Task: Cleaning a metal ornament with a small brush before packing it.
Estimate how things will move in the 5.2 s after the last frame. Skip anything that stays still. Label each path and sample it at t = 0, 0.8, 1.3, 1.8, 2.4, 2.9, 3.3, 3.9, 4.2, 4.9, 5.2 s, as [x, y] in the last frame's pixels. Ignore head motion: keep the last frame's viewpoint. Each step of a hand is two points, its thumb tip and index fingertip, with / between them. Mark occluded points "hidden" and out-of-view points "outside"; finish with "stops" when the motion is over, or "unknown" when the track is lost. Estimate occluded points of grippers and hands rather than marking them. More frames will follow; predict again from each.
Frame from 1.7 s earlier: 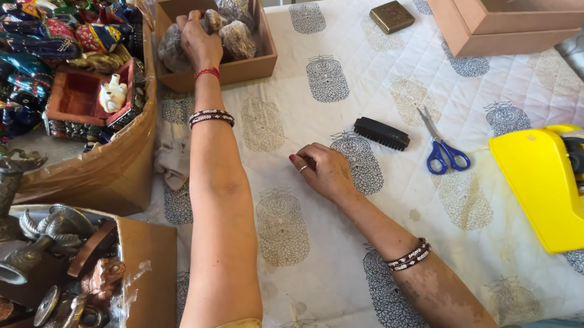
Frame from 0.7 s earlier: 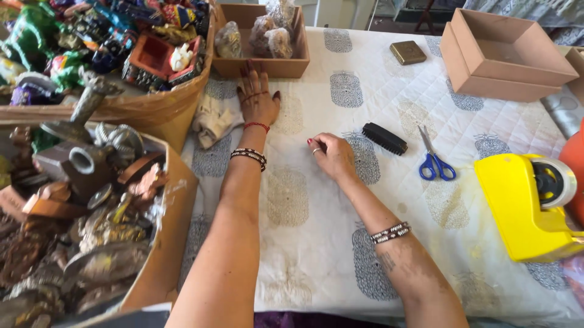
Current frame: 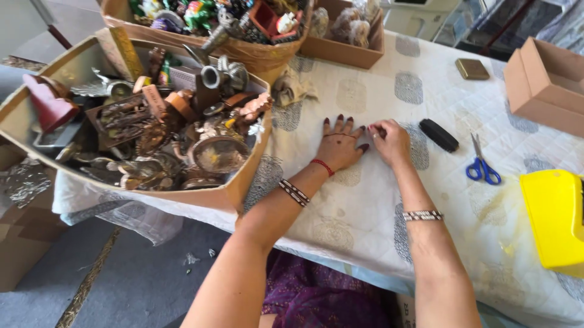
brass figurine with round base: [215, 147] [215, 147] [215, 147] [273, 150] [405, 138] [381, 135] [389, 144] [391, 149] [391, 149] [388, 147] [384, 147]
small black brush: [439, 135] [439, 135] [439, 135] [439, 135] [439, 135] [439, 135] [441, 138] [442, 142] [421, 131] [402, 145] [385, 151]
left hand: [366, 147]/[362, 126] [360, 138]/[361, 125] [321, 185]/[327, 162] [375, 140]/[378, 131] [367, 140]/[371, 131] [391, 140]/[375, 125] [370, 148]/[386, 131] [387, 160]/[374, 124] [378, 162]/[383, 126] [381, 163]/[381, 120] [381, 163]/[382, 121]
right hand: [371, 127]/[373, 127] [358, 139]/[356, 131] [259, 180]/[260, 148] [310, 141]/[295, 127] [417, 136]/[421, 134] [394, 140]/[397, 136] [437, 136]/[441, 128] [443, 148]/[454, 145] [423, 137]/[431, 119] [421, 152]/[404, 140] [413, 154]/[390, 141]

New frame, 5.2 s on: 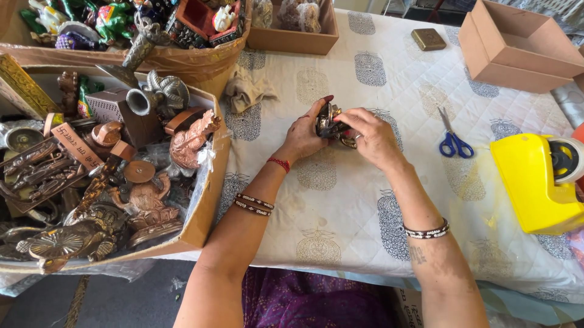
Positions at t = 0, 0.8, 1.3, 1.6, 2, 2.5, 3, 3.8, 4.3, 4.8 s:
small black brush: [338, 128] [343, 124] [334, 132] [343, 127] [354, 121] [340, 127] [339, 129] [346, 126] [361, 120] [361, 121]
left hand: [333, 143]/[329, 96] [334, 142]/[328, 96] [336, 141]/[327, 95] [334, 140]/[327, 94] [333, 141]/[328, 95] [334, 141]/[329, 97] [335, 140]/[328, 96] [321, 131]/[331, 96] [331, 120]/[326, 95] [330, 119]/[324, 95]
right hand: [364, 129]/[339, 118] [365, 130]/[343, 117] [360, 129]/[338, 122] [366, 128]/[345, 119] [370, 125]/[351, 115] [360, 127]/[339, 118] [363, 130]/[340, 120] [364, 130]/[344, 118] [375, 121]/[358, 113] [373, 124]/[358, 112]

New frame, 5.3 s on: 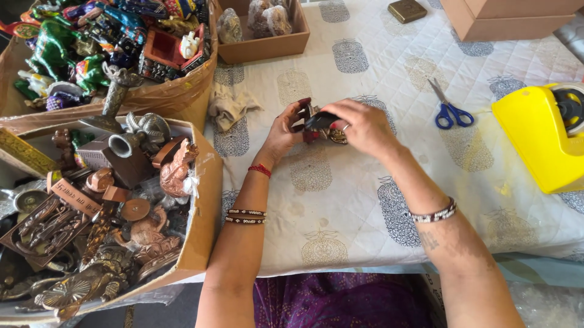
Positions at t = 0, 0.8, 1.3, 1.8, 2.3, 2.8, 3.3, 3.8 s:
small black brush: [322, 120] [329, 124] [319, 128] [331, 123] [340, 117] [353, 110] [334, 110] [334, 110]
left hand: [317, 136]/[309, 98] [310, 128]/[307, 99] [308, 116]/[304, 95] [307, 114]/[305, 97] [308, 114]/[305, 102] [318, 122]/[298, 102] [320, 147]/[313, 101] [318, 149]/[317, 103]
right hand: [341, 121]/[327, 108] [346, 123]/[326, 117] [342, 126]/[322, 120] [344, 122]/[330, 115] [351, 117]/[338, 109] [362, 114]/[353, 102] [353, 108]/[335, 101] [354, 110]/[332, 103]

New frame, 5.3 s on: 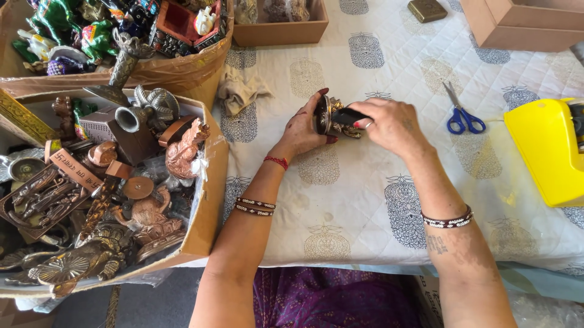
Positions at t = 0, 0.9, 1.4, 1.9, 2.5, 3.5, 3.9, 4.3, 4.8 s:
small black brush: [349, 117] [356, 116] [343, 125] [342, 124] [353, 117] [353, 114] [363, 110] [350, 111] [357, 111]
right hand: [356, 123]/[349, 108] [361, 123]/[355, 110] [351, 128]/[342, 117] [352, 127]/[344, 115] [358, 122]/[350, 109] [359, 121]/[351, 106] [369, 115]/[362, 101] [357, 115]/[353, 100] [366, 114]/[358, 103]

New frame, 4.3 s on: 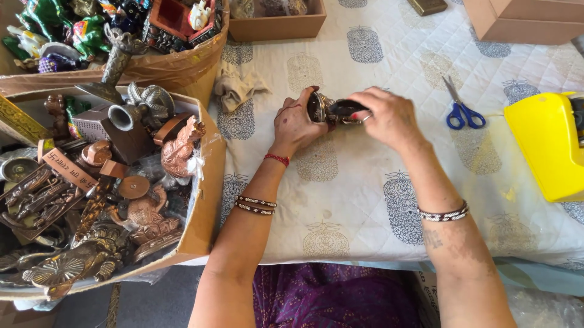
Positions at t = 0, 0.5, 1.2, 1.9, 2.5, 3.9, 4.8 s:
brass figurine with round base: [330, 111] [332, 112] [329, 111] [340, 117] [343, 118] [339, 122] [337, 124]
small black brush: [348, 108] [355, 109] [340, 115] [373, 92] [353, 101] [332, 113] [331, 124]
left hand: [334, 130]/[315, 89] [334, 131]/[319, 84] [335, 131]/[318, 84] [345, 119]/[316, 107] [335, 137]/[333, 80] [337, 139]/[331, 92] [337, 145]/[336, 98]
right hand: [355, 113]/[351, 98] [364, 112]/[356, 101] [357, 113]/[345, 99] [378, 100]/[381, 84] [373, 102]/[351, 94] [361, 111]/[333, 101] [355, 114]/[334, 110]

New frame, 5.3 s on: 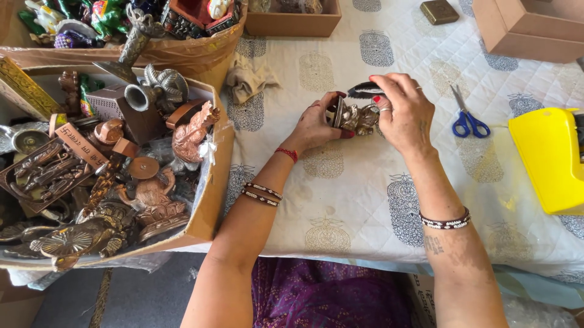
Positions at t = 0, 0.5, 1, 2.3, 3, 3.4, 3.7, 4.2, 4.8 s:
small black brush: [366, 90] [370, 102] [380, 100] [388, 111] [388, 115] [393, 96] [374, 110] [370, 105] [371, 106]
left hand: [352, 137]/[343, 95] [358, 136]/[345, 97] [356, 132]/[341, 95] [356, 114]/[332, 91] [357, 117]/[335, 93] [355, 112]/[335, 86] [354, 113]/[339, 91] stops
right hand: [385, 102]/[371, 82] [386, 105]/[375, 96] [394, 104]/[383, 93] [389, 118]/[386, 103] [395, 118]/[387, 106] [399, 107]/[396, 92] [381, 117]/[381, 103] [382, 111]/[377, 99] [376, 110]/[372, 94]

